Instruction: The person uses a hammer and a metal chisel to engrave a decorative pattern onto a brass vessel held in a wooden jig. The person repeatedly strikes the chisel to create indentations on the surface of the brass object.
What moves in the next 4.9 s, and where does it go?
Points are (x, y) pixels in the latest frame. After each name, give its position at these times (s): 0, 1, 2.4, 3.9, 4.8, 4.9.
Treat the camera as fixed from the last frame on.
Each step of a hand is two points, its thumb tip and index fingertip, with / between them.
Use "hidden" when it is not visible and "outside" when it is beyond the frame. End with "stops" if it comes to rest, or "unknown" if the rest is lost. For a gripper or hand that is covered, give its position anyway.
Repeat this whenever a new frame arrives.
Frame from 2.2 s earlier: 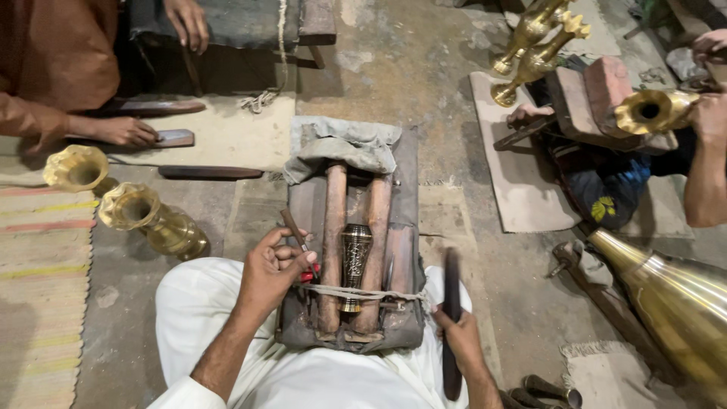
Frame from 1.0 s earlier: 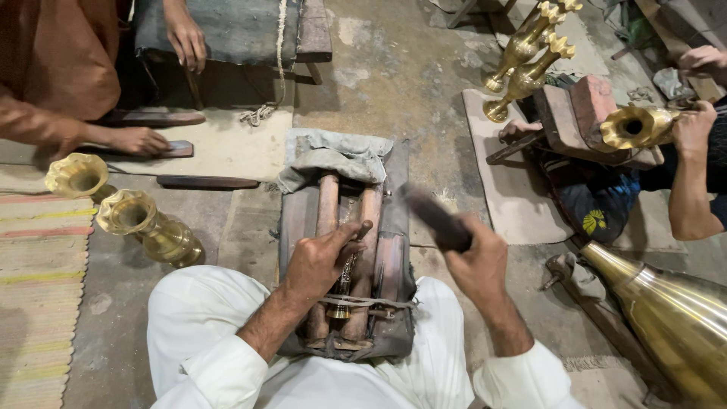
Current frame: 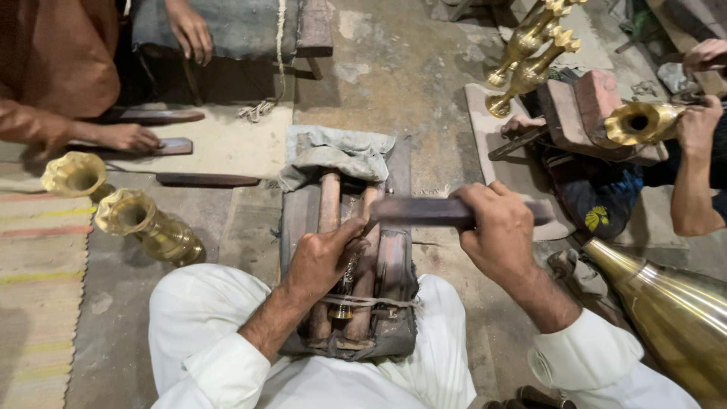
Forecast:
dark wooden striking stick: (461, 212) (468, 217) (448, 236) (457, 195) (359, 221) (353, 220)
thin metal chisel: (361, 236) (363, 237) (342, 228) (351, 232) (300, 245) (295, 251)
left hand: (364, 243)/(363, 222) (360, 247)/(371, 219) (350, 241)/(342, 225) (354, 246)/(347, 224) (315, 264)/(307, 244) (310, 271)/(303, 249)
right hand: (471, 218)/(458, 197) (475, 226)/(465, 203) (442, 260)/(445, 234) (459, 205)/(441, 185) (345, 246)/(364, 226) (343, 248)/(358, 229)

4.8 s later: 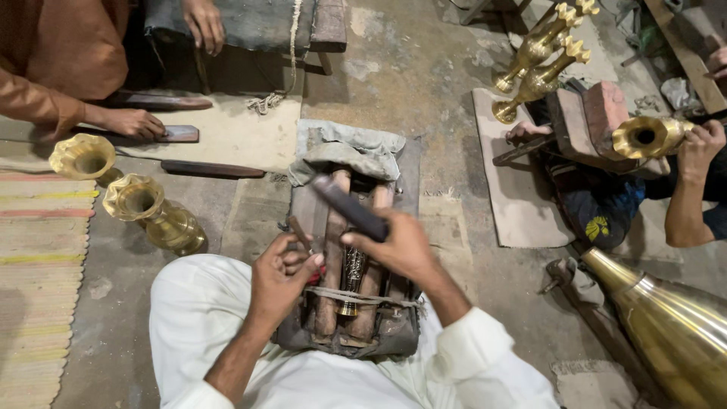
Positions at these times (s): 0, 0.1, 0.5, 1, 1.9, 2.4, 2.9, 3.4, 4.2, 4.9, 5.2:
dark wooden striking stick: (363, 219) (358, 218) (384, 214) (444, 246) (477, 232) (480, 237) (475, 230) (475, 222) (469, 231) (487, 230) (486, 244)
thin metal chisel: (303, 240) (297, 245) (310, 237) (368, 237) (372, 237) (373, 236) (374, 238) (371, 237) (375, 237) stops
left hand: (317, 260)/(311, 240) (312, 266)/(306, 244) (322, 259)/(316, 234) (368, 250)/(368, 225) (365, 247)/(373, 220) (353, 249)/(376, 218) (364, 247)/(376, 222) (361, 248)/(373, 223) (369, 250)/(375, 226) (365, 248)/(381, 227) (367, 249)/(382, 228)
right hand: (349, 243)/(368, 224) (347, 246)/(361, 228) (369, 247)/(373, 232) (428, 265)/(436, 249) (476, 237)/(472, 212) (479, 244)/(473, 220) (474, 238)/(482, 220) (469, 233)/(480, 217) (485, 242)/(478, 216) (476, 239)/(482, 223) (480, 246)/(480, 223)

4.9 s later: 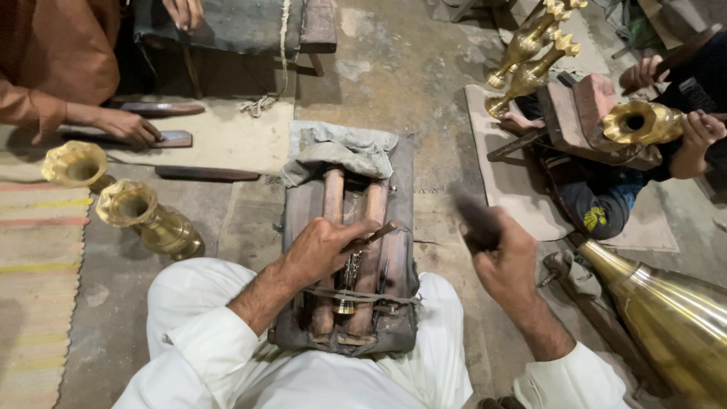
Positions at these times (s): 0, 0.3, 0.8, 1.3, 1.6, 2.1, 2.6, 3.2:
dark wooden striking stick: (482, 225) (481, 239) (453, 227) (465, 216) (470, 224) (476, 231) stops
right hand: (471, 234)/(476, 218) (475, 241)/(474, 219) (453, 242)/(459, 223) (473, 229)/(469, 203) (471, 234)/(467, 209) (474, 237)/(470, 211) (479, 238)/(472, 218) (477, 255)/(475, 225)

